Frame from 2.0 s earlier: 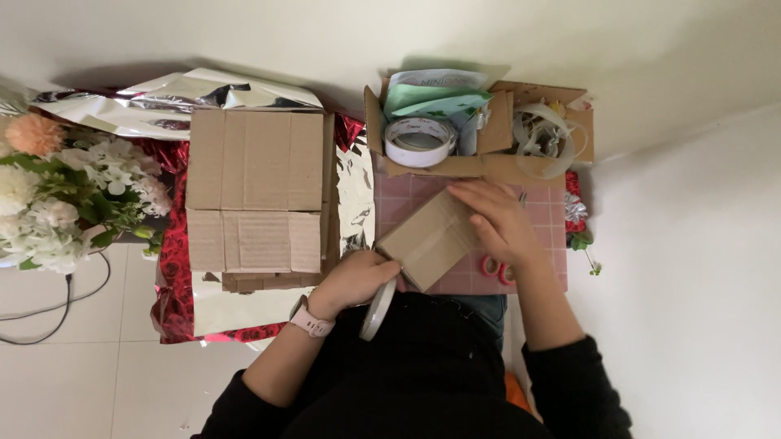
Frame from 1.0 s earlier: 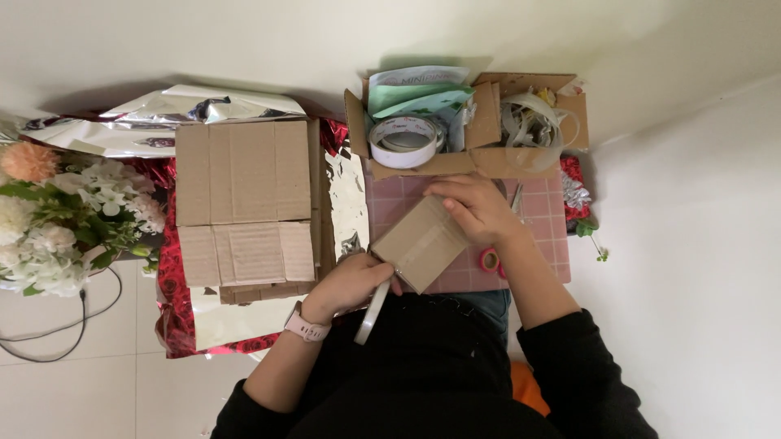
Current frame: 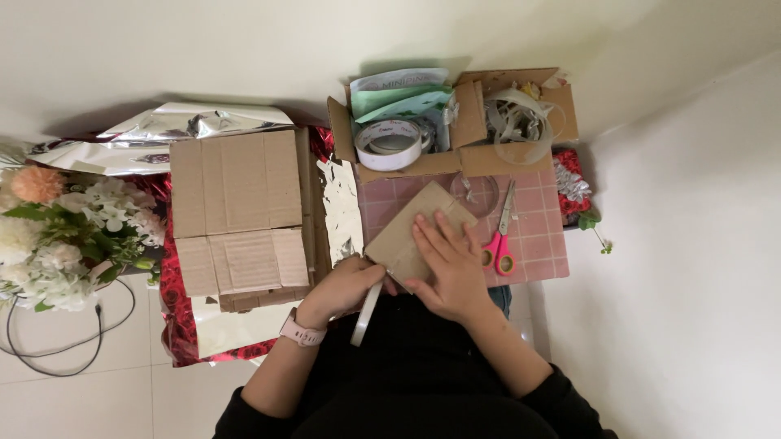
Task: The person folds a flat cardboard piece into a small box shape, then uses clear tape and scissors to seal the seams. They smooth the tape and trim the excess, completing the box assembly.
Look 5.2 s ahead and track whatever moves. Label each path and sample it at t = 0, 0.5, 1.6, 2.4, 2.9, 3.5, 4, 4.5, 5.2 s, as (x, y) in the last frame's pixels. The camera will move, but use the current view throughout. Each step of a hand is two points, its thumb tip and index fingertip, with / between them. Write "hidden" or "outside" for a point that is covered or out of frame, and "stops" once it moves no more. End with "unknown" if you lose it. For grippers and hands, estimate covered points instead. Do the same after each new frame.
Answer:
small cardboard box: (419, 235) (420, 235) (434, 232) stops
thin roll of clear tape: (366, 313) (367, 312) (370, 304) (380, 305) (381, 296) (373, 300) stops
pink-handled scissors: (500, 237) (500, 237) (493, 252) (490, 337) (409, 360) (418, 360) (425, 345) (429, 361) (403, 323)
left hand: (391, 271)/(396, 292) (393, 272)/(396, 293) (378, 283)/(400, 282) (396, 311)/(394, 281) (399, 304)/(390, 278) (384, 295)/(382, 273) (398, 304)/(391, 281) (378, 294)/(380, 273) (389, 300)/(384, 277)
right hand: (400, 287)/(412, 227) (398, 278)/(407, 228) (478, 260)/(505, 240) (515, 349)/(519, 295) (445, 358)/(428, 305) (460, 376)/(440, 329) (450, 366)/(443, 316) (454, 385)/(446, 340) (423, 346)/(438, 312)

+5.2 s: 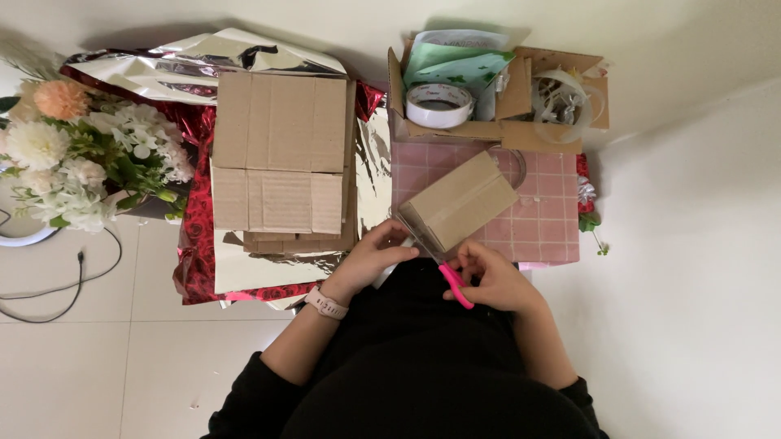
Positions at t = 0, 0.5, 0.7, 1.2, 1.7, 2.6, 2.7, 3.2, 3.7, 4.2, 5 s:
thin roll of clear tape: (392, 262) (392, 263) (387, 264) (408, 267) (573, 212) (500, 232) (494, 234) (494, 234) (531, 218) hidden hidden
pink-handled scissors: (442, 266) (448, 266) (456, 276) (590, 255) (613, 237) (617, 205) (630, 199) (586, 159) stops
left hand: (420, 252)/(414, 232) (419, 256)/(416, 233) (413, 255)/(409, 232) (435, 271)/(432, 239) (611, 218)/(592, 194) (576, 250)/(582, 233) (520, 237)/(522, 225) (428, 238)/(422, 228) (423, 227)/(421, 223) (424, 222)/(424, 224) (461, 227)/(457, 227)
right hand: (447, 300)/(464, 270) (449, 301)/(471, 274) (454, 316)/(473, 285) (536, 302)/(555, 279) (556, 252)/(573, 248) (561, 230)/(573, 216) (553, 222)/(569, 202) (462, 261)/(521, 183) (501, 218)/(542, 181) (503, 218)/(518, 180) (488, 255)/(508, 184)

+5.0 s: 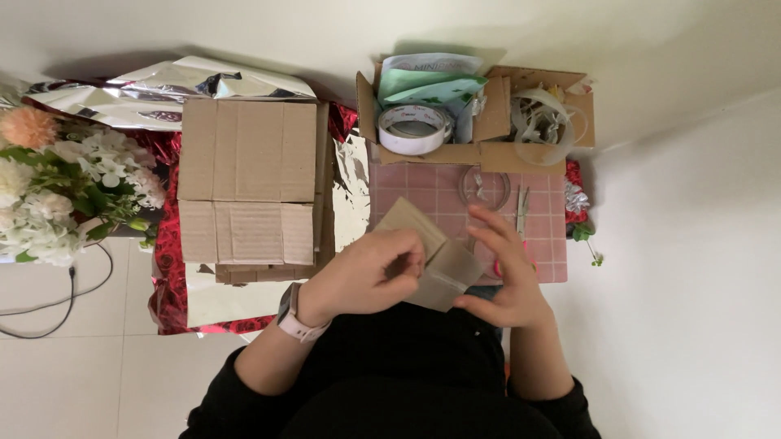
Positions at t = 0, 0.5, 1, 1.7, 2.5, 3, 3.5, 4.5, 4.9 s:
small cardboard box: (427, 254) (450, 254) (463, 263) (438, 271) (438, 277) (437, 276) (436, 276) (437, 277) (441, 279)
left hand: (418, 274)/(414, 275) (452, 273)/(439, 271) (477, 257)/(464, 247) (456, 266)/(460, 237) (461, 267)/(462, 250) (452, 242)/(459, 244) (452, 245)/(458, 247) (449, 255)/(435, 227) (455, 260)/(439, 218)
right hand: (448, 302)/(468, 227) (444, 289)/(449, 260) (462, 260)/(470, 253) (453, 256)/(460, 252) (460, 249)/(464, 245) (462, 252)/(465, 247) (457, 246)/(462, 240) (454, 233)/(480, 219) (449, 236)/(457, 217)

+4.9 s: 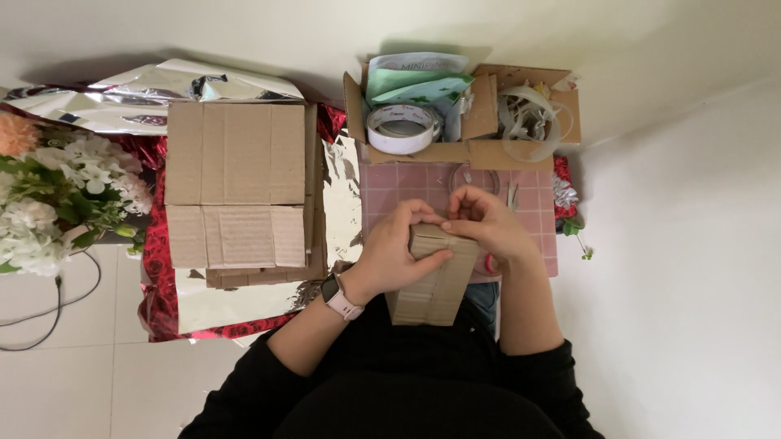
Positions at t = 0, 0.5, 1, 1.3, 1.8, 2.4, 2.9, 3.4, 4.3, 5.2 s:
small cardboard box: (434, 274) (432, 270) (424, 266) (423, 262) (420, 249) stops
left hand: (447, 255)/(430, 214) (444, 244)/(439, 218) (423, 222)/(431, 211) (418, 210)/(424, 209) (416, 201)/(415, 201) (416, 200)/(414, 199) (420, 203)/(417, 200) (421, 199)/(415, 196) (404, 188)/(409, 198) (409, 187)/(409, 198)
right hand: (441, 231)/(448, 212) (457, 198)/(456, 199) (438, 223)/(433, 209) (433, 220)/(433, 206) (424, 202)/(422, 195) (424, 198)/(419, 194) (426, 197)/(420, 192) (425, 198)/(422, 192) (424, 199)/(422, 192) (424, 217)/(425, 192)

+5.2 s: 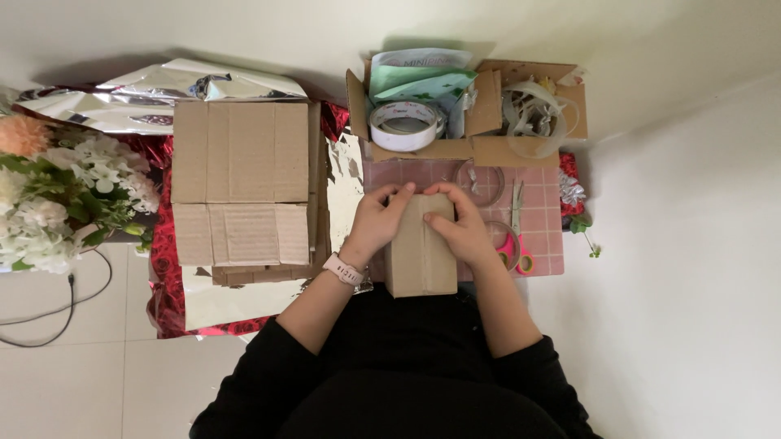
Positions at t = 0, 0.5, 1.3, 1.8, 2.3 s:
left hand: (412, 186)/(412, 197) (413, 199)/(411, 192) (408, 206)/(407, 193) (404, 208)/(400, 196) (400, 255)/(382, 253)
right hand: (427, 216)/(428, 191) (439, 205)/(430, 190) (423, 289)/(446, 224) (419, 312)/(447, 242) (479, 283)/(460, 228)

